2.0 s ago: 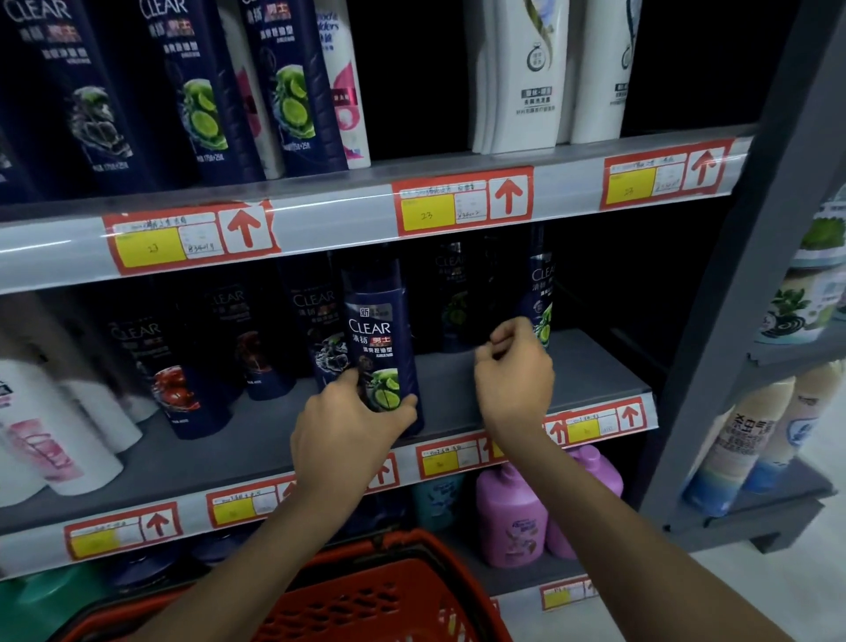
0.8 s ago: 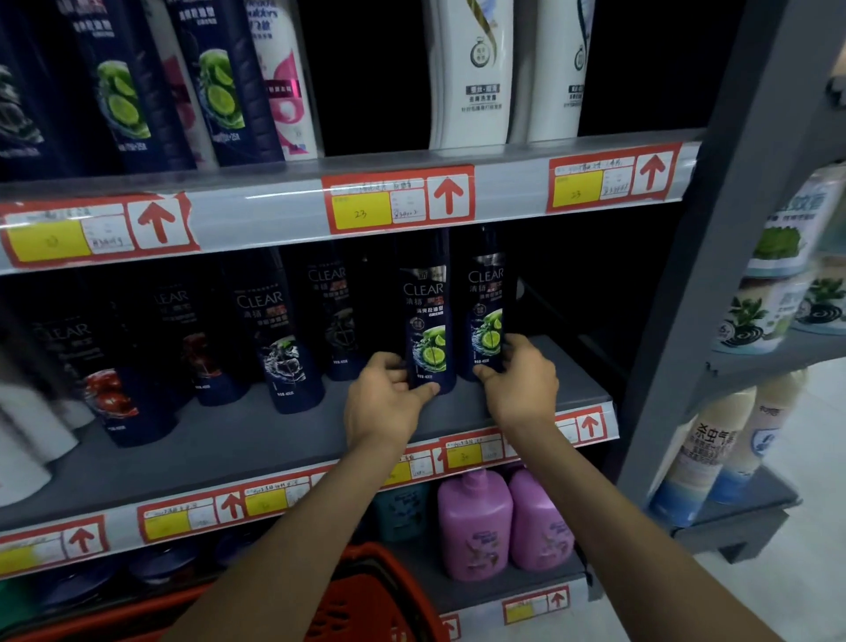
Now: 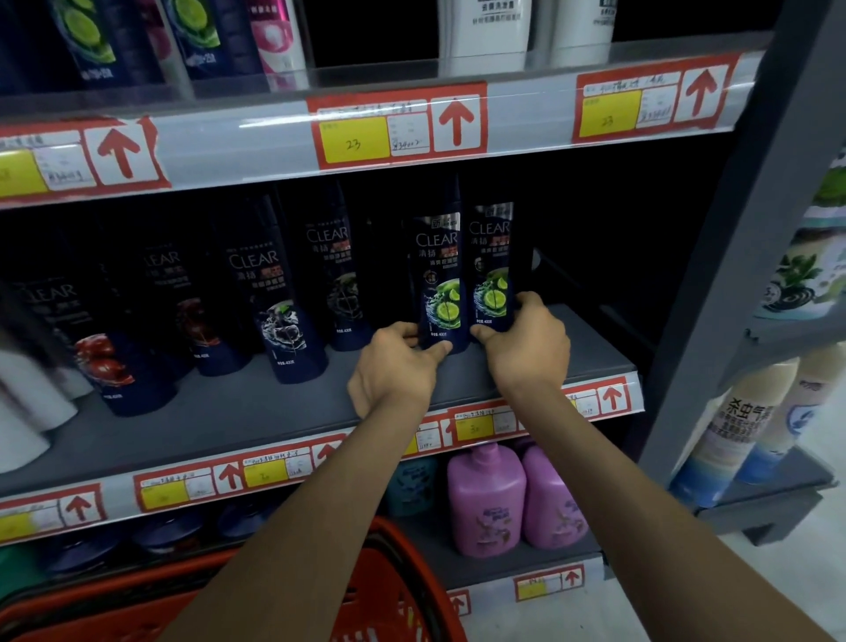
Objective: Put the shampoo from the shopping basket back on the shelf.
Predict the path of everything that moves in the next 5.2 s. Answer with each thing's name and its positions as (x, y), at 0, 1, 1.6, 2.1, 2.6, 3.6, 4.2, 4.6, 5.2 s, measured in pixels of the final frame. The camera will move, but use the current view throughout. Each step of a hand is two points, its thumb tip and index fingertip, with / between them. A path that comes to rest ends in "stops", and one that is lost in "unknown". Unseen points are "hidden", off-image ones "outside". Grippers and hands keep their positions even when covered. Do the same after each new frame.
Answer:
white Clear shampoo bottle with pink label: (13, 434) (13, 434) (13, 434) (13, 434) (13, 434) (13, 434) outside outside outside
left hand: (448, 333)/(416, 322) (453, 327)/(423, 323) (447, 339)/(417, 325) (293, 371)/(269, 381) (270, 396)/(271, 352) outside outside outside outside
right hand: (475, 325)/(513, 306) (491, 323)/(517, 308) (492, 331)/(526, 303) (375, 344)/(366, 338) (324, 379)/(323, 344) outside/(63, 541) outside outside outside/(2, 436)

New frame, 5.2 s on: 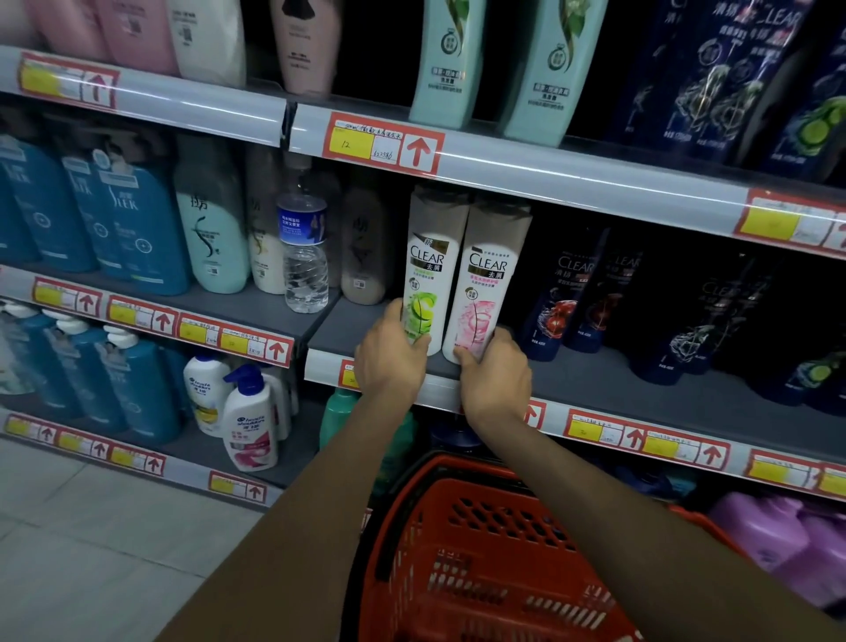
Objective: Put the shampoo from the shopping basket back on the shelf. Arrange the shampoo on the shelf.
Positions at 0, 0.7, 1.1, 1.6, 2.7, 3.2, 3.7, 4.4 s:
white Clear shampoo bottle with green label: (430, 269) (442, 284) (442, 284) (442, 284) (442, 284) (442, 284) hidden hidden
red shopping basket with black handles: (509, 569) (509, 569) (509, 569) (509, 569) outside outside hidden hidden
left hand: (428, 335)/(409, 306) (510, 404)/(464, 328) (714, 467)/(635, 330) (598, 625)/(528, 480) (436, 553)/(395, 492) outside/(760, 408) unknown
right hand: (461, 347)/(485, 344) (554, 453)/(602, 350) outside outside/(807, 547) outside unknown

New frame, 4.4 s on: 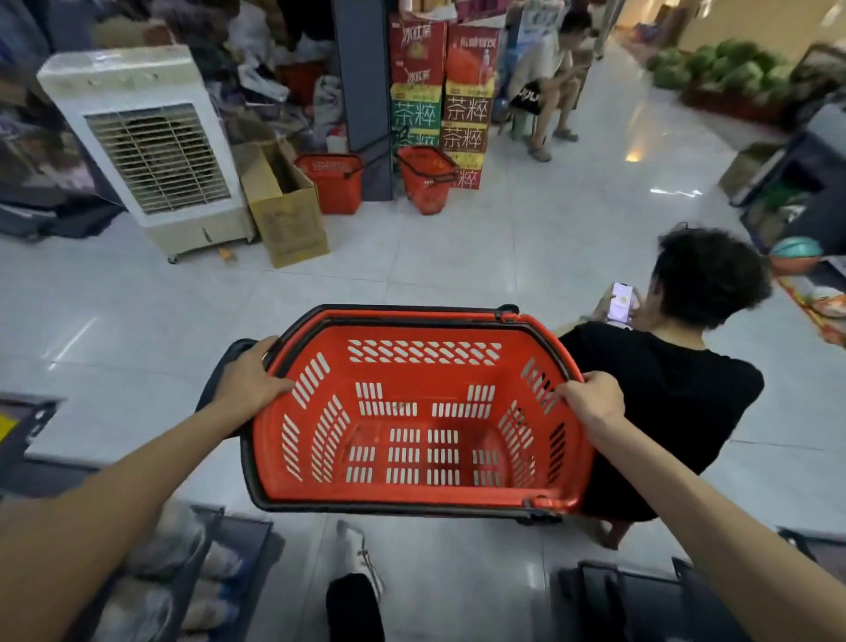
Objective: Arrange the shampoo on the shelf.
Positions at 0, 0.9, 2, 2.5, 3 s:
red shopping basket with black handles: (420, 413) (415, 221) (423, 135) (428, 153) (426, 122)
left hand: (296, 386)/(277, 339) (349, 191)/(344, 175) (385, 112)/(380, 107) (394, 131)/(393, 128) (398, 102)/(390, 97)
right hand: (554, 397)/(559, 396) (484, 197)/(488, 199) (468, 122)/(474, 120) (467, 145)/(472, 146) (467, 119)/(468, 120)

